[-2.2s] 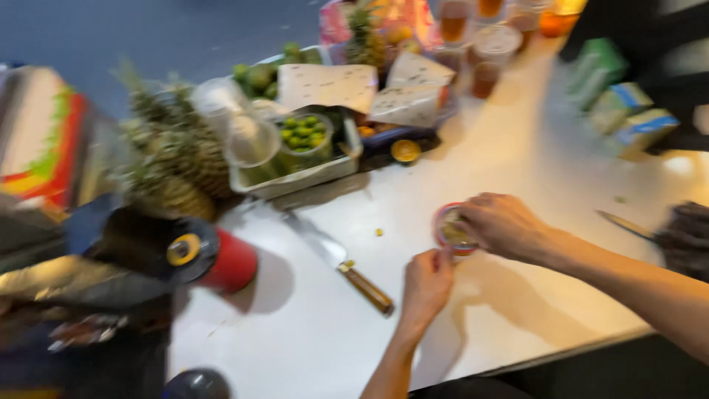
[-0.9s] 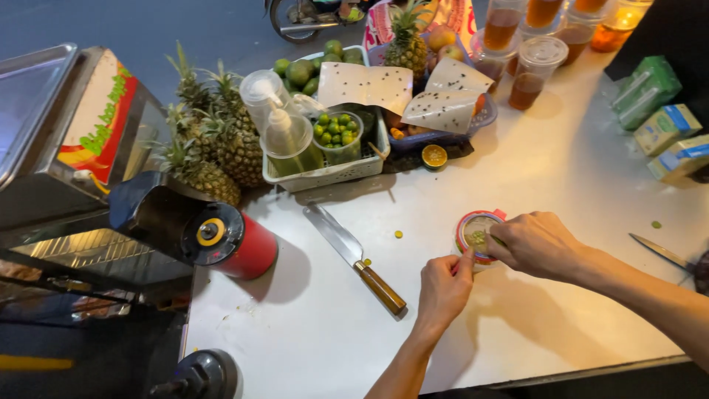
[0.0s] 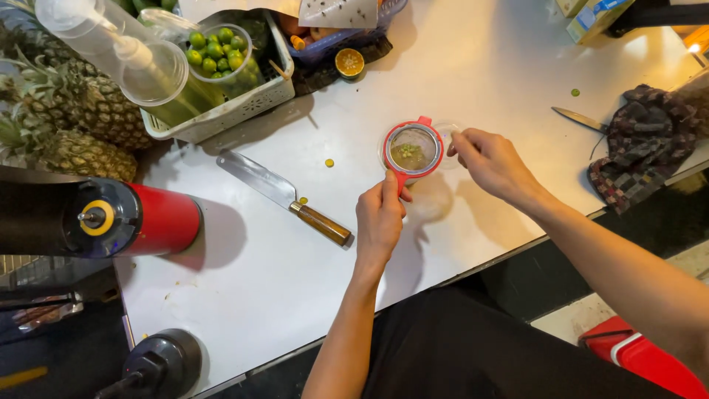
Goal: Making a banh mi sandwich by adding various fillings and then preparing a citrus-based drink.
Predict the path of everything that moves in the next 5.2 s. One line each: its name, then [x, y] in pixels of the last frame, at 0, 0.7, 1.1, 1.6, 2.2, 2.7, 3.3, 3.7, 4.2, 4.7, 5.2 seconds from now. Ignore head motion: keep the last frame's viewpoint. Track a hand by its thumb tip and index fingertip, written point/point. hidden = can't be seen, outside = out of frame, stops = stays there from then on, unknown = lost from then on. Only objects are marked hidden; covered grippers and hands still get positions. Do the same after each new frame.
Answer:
small red strainer: [411, 152] [416, 152] [405, 155] [384, 149] [379, 154] [300, 191] [174, 297] [206, 286] hidden hidden hidden
clear plastic cup of citrus tea: [434, 155] [414, 167] [400, 173] [383, 153] [373, 149] [374, 154] [367, 171] [448, 164] outside outside outside
left hand: [389, 172]/[408, 202] [392, 172]/[410, 199] [382, 172]/[402, 201] [359, 171]/[382, 201] [355, 173]/[377, 205] [285, 224]/[316, 237] [194, 312]/[197, 324] [261, 287]/[241, 286] [642, 368]/[625, 301] outside outside
right hand: [455, 133]/[453, 158] [411, 181]/[415, 135] [398, 181]/[408, 132] [385, 176]/[394, 115] [387, 172]/[389, 113] [384, 165]/[393, 109] [382, 172]/[389, 115] [445, 195]/[462, 132] [632, 389]/[679, 336] outside outside

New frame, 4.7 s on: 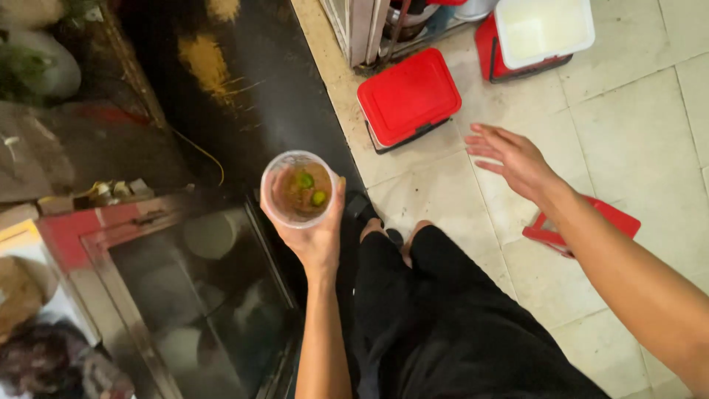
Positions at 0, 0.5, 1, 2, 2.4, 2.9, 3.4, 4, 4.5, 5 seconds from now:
clear plastic cup of citrus tea: [299, 190] [343, 140] [333, 133] [342, 124] [344, 122] [342, 117] [343, 112] stops
red cooler lid with black latch: [409, 95] [409, 95] [385, 23] [346, 20] stops
perforated metal ladle: hidden hidden [374, 72] [360, 110] [383, 68] [373, 101] [391, 61] [365, 69] [396, 89] [371, 98]
left hand: [340, 184]/[273, 170] [369, 138]/[328, 127] [354, 129]/[315, 129] [363, 122]/[321, 117] [366, 118]/[323, 115] [365, 115]/[324, 111] [363, 114]/[326, 105] stops
right hand: [480, 132]/[467, 127] [415, 135]/[417, 145] [411, 34]/[404, 34] [371, 109]/[372, 110] [391, 65]/[392, 65] [385, 85]/[384, 91] [418, 50]/[413, 52] [385, 83]/[376, 75] [400, 89]/[402, 91] [383, 86]/[380, 89]

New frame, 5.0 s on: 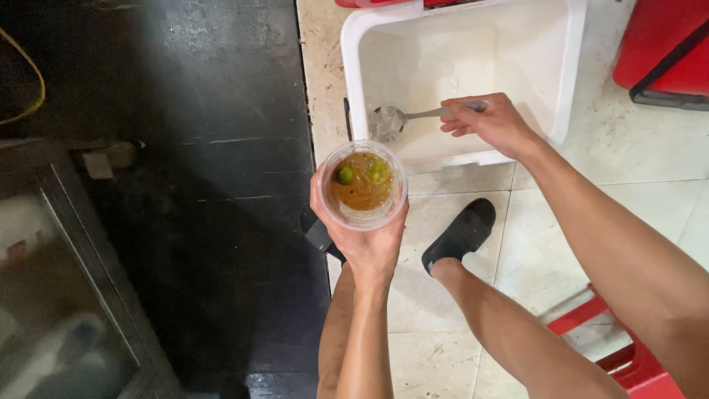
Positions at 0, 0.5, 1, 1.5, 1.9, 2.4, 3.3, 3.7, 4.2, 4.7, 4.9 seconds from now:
clear plastic cup of citrus tea: [361, 185] [363, 180] [371, 177] [357, 193] [349, 191] [357, 186] [347, 202] [348, 203] [356, 196] [376, 196] [359, 237]
perforated metal ladle: [421, 114] [489, 112] [462, 129] [401, 84] [417, 123] [459, 130] [445, 111] [397, 136] [438, 183] [375, 180] [330, 219]
left hand: [405, 188]/[323, 165] [403, 188]/[328, 160] [409, 187]/[335, 156] [405, 193]/[318, 176] [398, 190]/[310, 177] [396, 191]/[320, 167] [393, 201]/[303, 194] [395, 198]/[307, 194] [397, 197]/[312, 184] [413, 205]/[329, 181] [395, 239]/[312, 218]
right hand: [451, 107]/[443, 103] [567, 105]/[546, 94] [532, 195]/[525, 171] [426, 96]/[424, 85] [453, 107]/[445, 106] [560, 108]/[540, 96] [466, 108]/[466, 108] [429, 122]/[424, 116] [598, 154]/[568, 135] [464, 158]/[458, 134] [420, 131]/[419, 100]

